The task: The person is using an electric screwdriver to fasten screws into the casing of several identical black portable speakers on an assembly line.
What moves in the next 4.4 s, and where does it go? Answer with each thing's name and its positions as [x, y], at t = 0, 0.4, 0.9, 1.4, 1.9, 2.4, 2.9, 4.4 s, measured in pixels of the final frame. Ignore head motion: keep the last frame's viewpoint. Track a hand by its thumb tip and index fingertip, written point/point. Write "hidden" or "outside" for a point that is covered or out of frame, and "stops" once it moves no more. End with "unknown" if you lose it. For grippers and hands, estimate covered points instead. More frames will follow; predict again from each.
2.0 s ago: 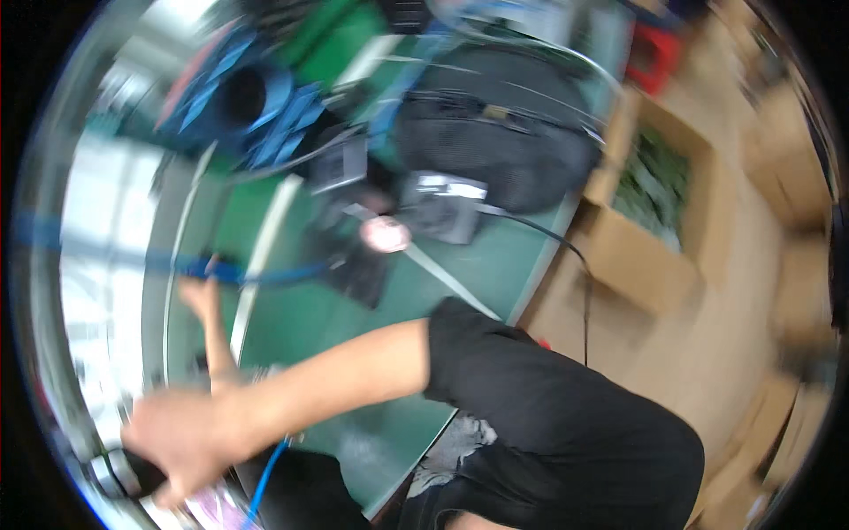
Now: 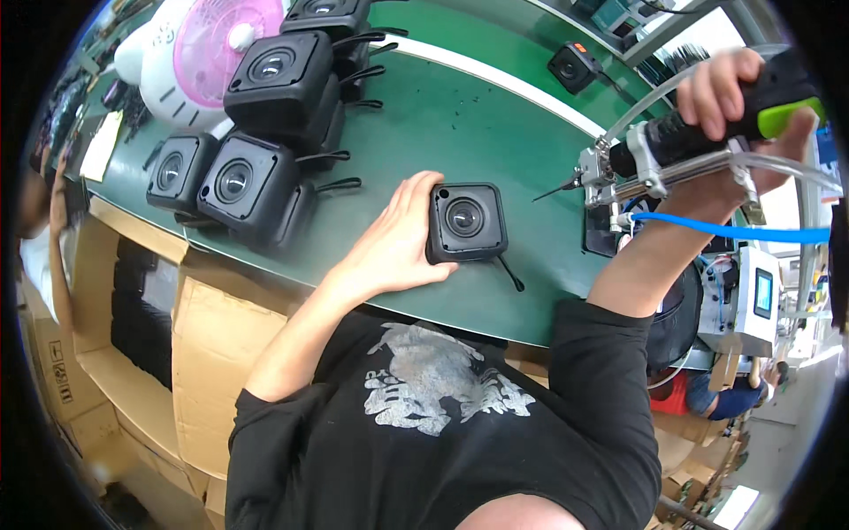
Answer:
black and green electric screwdriver: [710, 126] [674, 103] [639, 104] [702, 209] [687, 224] [659, 214] hidden [673, 200]
left hand: [453, 264]/[435, 173] [482, 259]/[473, 178] [476, 256]/[471, 189] [479, 252]/[474, 182] [476, 256]/[473, 183] [484, 257]/[474, 189] [505, 247]/[483, 155] [485, 249]/[471, 172]
right hand: [809, 157]/[741, 80] [817, 163]/[729, 51] [738, 92]/[663, 62] unknown

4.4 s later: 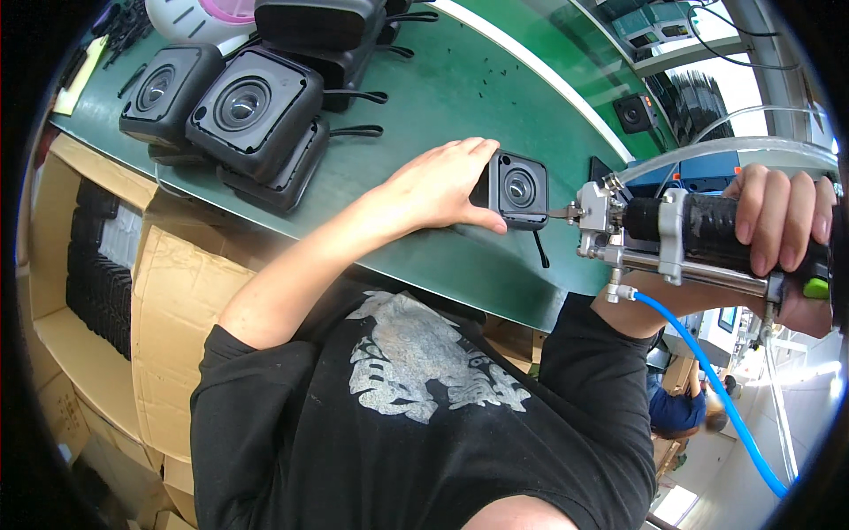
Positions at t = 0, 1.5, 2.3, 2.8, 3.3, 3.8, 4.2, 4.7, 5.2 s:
black and green electric screwdriver: [723, 228] [754, 139] [743, 180] [760, 193] [756, 217] [735, 162] [702, 157] [744, 261] [715, 254]
black portable speaker: [512, 189] hidden [641, 95] stops
black portable speaker: [318, 20] [318, 20] [318, 20] outside [502, 203] [504, 205] stops
left hand: [496, 226]/[493, 145] [598, 61]/[583, 10] [388, 53]/outside [364, 78]/outside [465, 239]/[523, 151] [497, 245]/[514, 163] [490, 238]/[512, 165] stops

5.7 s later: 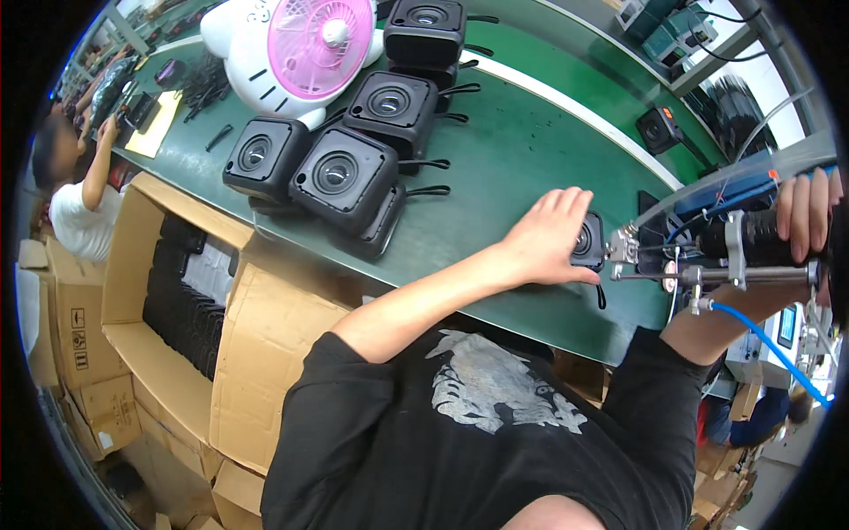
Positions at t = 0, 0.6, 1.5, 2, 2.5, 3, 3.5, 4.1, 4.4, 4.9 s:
black and green electric screwdriver: [763, 238] [728, 165] [753, 202] [727, 236] [749, 222] [761, 157] [764, 153] [766, 159] [762, 162] [738, 168]
black portable speaker: [578, 244] [572, 239] [573, 238] [571, 238] [567, 237] [568, 229] [626, 94] [635, 110] stops
black portable speaker: [424, 30] [424, 30] [424, 30] [424, 30] [424, 30] [424, 30] [424, 30] [492, 41] [460, 57] [592, 249]
left hand: [589, 278]/[583, 194] [561, 279]/[552, 195] [562, 276]/[553, 197] [563, 278]/[550, 197] [553, 270]/[552, 200] [550, 256]/[589, 188] [632, 110]/[606, 58] [485, 33]/[409, 0] [450, 39]/[381, 2] [541, 262]/[592, 178]

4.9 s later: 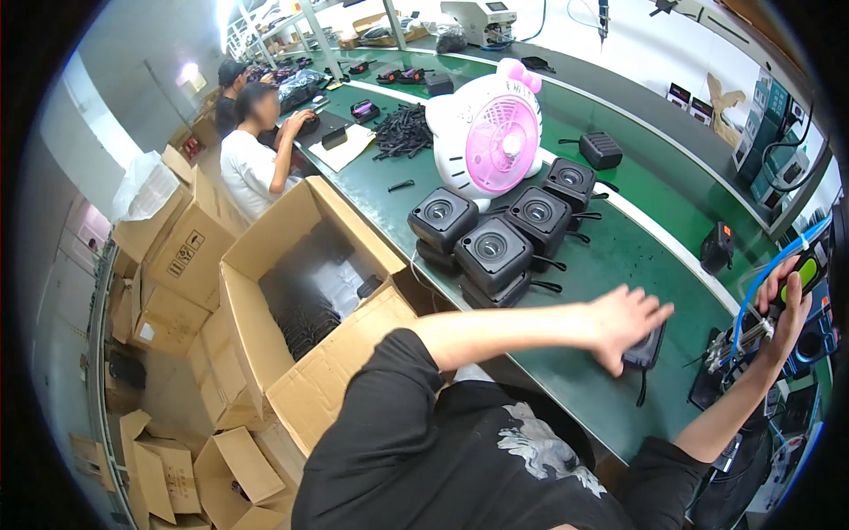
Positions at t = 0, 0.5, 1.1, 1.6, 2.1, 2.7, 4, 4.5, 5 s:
black and green electric screwdriver: [783, 294] [781, 288] [759, 290] [748, 294] [806, 332] [753, 343] [750, 278] [719, 277] [755, 327]
black portable speaker: [642, 342] [631, 357] [629, 361] [630, 361] [634, 349] stops
left hand: [612, 364]/[667, 303] [614, 387]/[644, 331] [614, 387]/[646, 332] [612, 387]/[649, 330] [617, 376]/[646, 323] [617, 375]/[644, 325] [622, 378]/[637, 315] stops

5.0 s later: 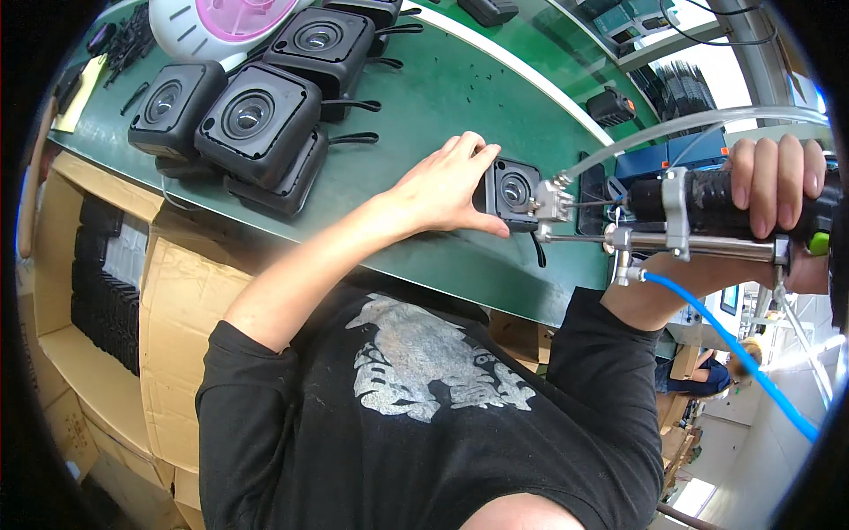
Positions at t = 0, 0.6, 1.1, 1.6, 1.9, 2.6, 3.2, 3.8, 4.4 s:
black and green electric screwdriver: [730, 201] [682, 184] [786, 174] [720, 129] [721, 104] [727, 105] [738, 150] [735, 127] [694, 117]
black portable speaker: [508, 193] [509, 191] [535, 204] [632, 102] [633, 84] [626, 102] stops
black portable speaker: [488, 11] [488, 11] [488, 11] [488, 11] [500, 17] [519, 27] [500, 166] [495, 197] [494, 200]
left hand: [497, 230]/[494, 149] [499, 233]/[491, 156] [489, 226]/[510, 152] [557, 118]/[572, 58] [590, 90]/[574, 48] [519, 59]/[540, 23] [514, 209]/[518, 116] [497, 237]/[506, 150] [475, 232]/[491, 159]

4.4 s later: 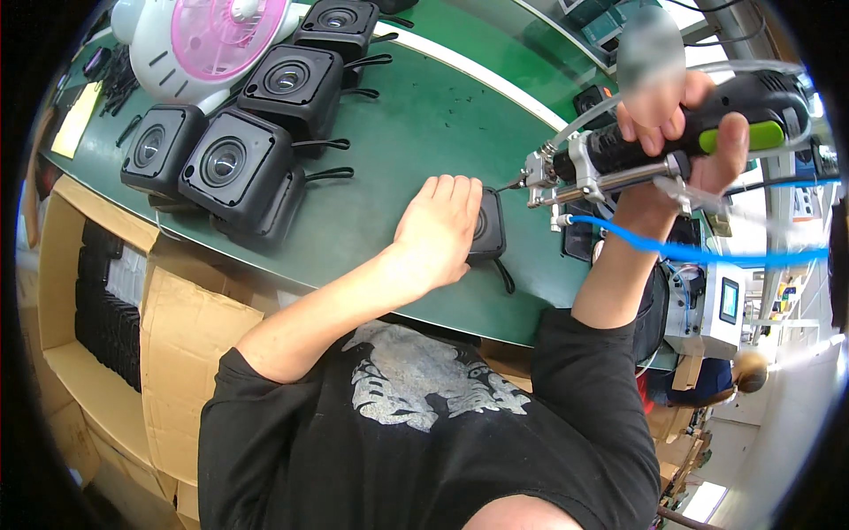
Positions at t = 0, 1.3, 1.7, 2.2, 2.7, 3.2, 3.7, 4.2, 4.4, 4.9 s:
black and green electric screwdriver: [670, 132] [682, 132] [651, 131] [729, 163] [712, 215] [665, 220] [725, 203] [688, 136] [666, 125] [633, 128]
left hand: [457, 259]/[469, 186] [486, 262]/[468, 184] [464, 259]/[468, 187] [465, 248]/[476, 177] [469, 243]/[479, 175] [472, 246]/[480, 179] [500, 253]/[507, 168] [465, 250]/[463, 169] [465, 252]/[463, 170] [469, 256]/[468, 174]
right hand: [747, 130]/[693, 96] [781, 159]/[714, 97] [730, 128]/[675, 100] [821, 185]/[784, 130] [816, 300]/[784, 196] [769, 268]/[713, 206] [832, 264]/[790, 170] [821, 199]/[768, 106] [802, 186]/[744, 92] [746, 120]/[671, 88]

